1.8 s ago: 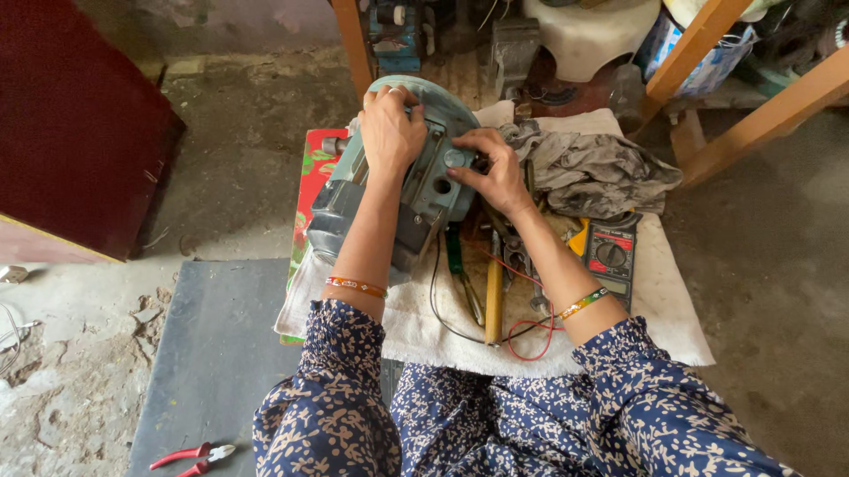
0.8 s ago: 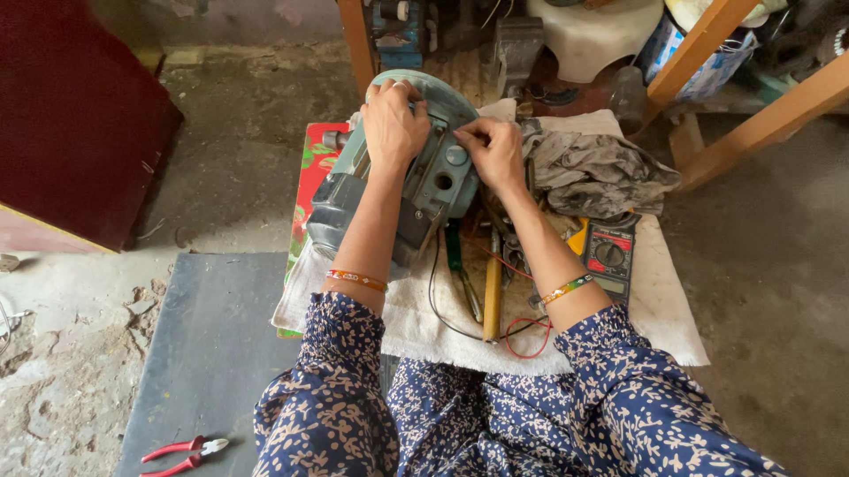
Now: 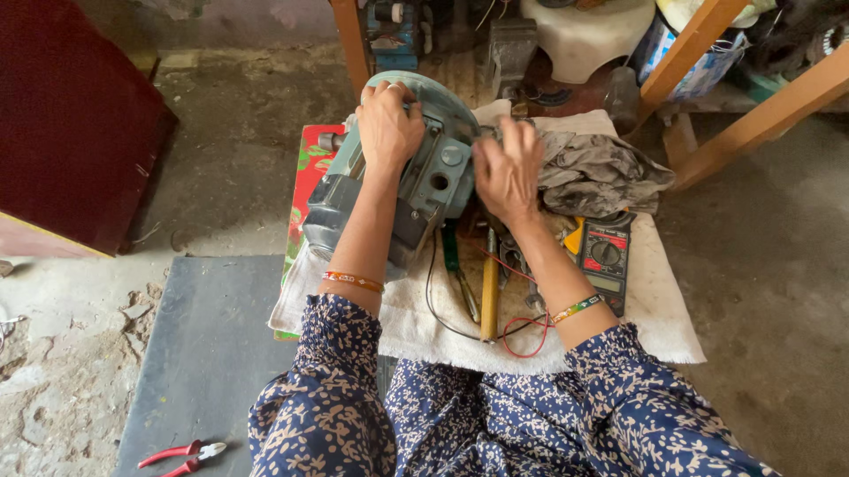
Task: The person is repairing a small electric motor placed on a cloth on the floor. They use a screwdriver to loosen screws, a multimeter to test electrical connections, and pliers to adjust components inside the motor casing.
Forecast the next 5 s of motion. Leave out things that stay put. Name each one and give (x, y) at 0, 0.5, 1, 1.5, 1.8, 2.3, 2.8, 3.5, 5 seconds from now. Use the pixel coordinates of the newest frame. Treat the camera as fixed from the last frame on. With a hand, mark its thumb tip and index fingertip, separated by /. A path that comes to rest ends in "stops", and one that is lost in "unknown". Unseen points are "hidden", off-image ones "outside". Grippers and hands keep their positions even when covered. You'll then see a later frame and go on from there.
right hand: (479, 143)/(488, 136) (476, 168)/(474, 153) (465, 167)/(472, 135) (453, 161)/(452, 139) (450, 164)/(450, 145) (451, 166)/(453, 127) (443, 166)/(459, 124) (456, 163)/(455, 129) (445, 162)/(454, 127)

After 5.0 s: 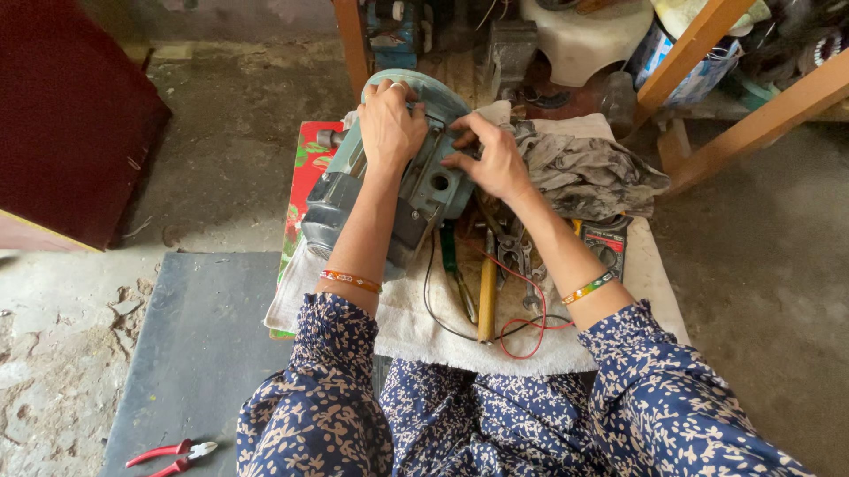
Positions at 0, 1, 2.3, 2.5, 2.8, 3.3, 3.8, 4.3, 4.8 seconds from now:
right hand: (445, 162)/(455, 127) (451, 161)/(458, 121) (473, 161)/(472, 150) (478, 154)/(472, 150) (479, 155)/(471, 150) (462, 160)/(472, 156) (492, 154)/(502, 154) (491, 168)/(477, 158) (483, 176)/(473, 166)

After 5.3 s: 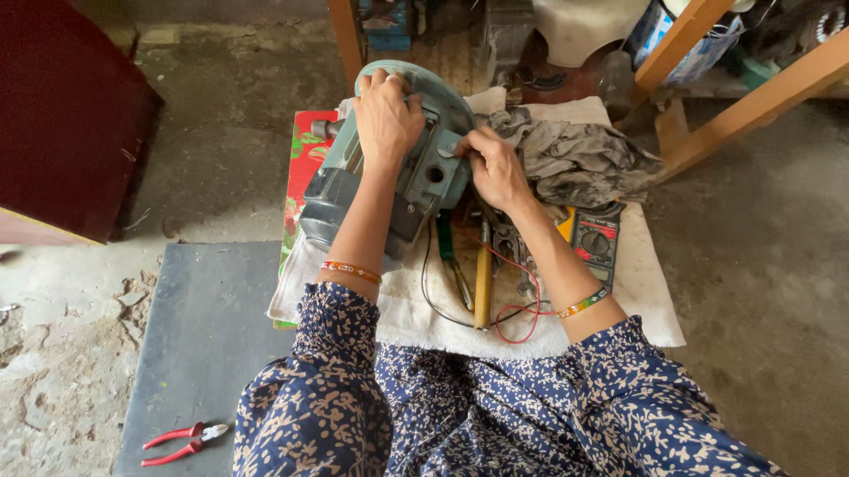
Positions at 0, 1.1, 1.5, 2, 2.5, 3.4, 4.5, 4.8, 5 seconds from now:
right hand: (474, 155)/(462, 152) (470, 163)/(462, 154) (466, 157)/(459, 151) (464, 163)/(459, 154) (464, 160)/(460, 157) (452, 155)/(460, 154) (463, 154)/(455, 147) (448, 161)/(456, 152) (452, 162)/(458, 152)

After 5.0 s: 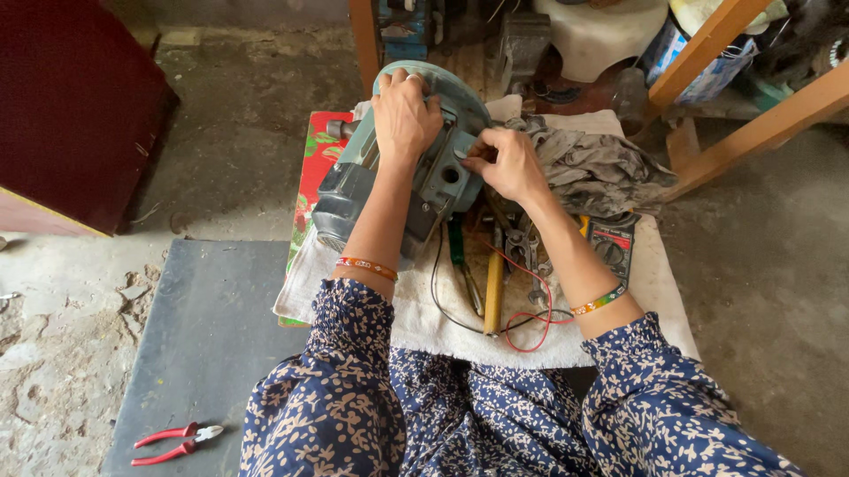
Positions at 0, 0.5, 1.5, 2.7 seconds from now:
right hand: (468, 164)/(475, 154) (464, 160)/(469, 136) (469, 152)/(463, 144) (458, 156)/(464, 143)

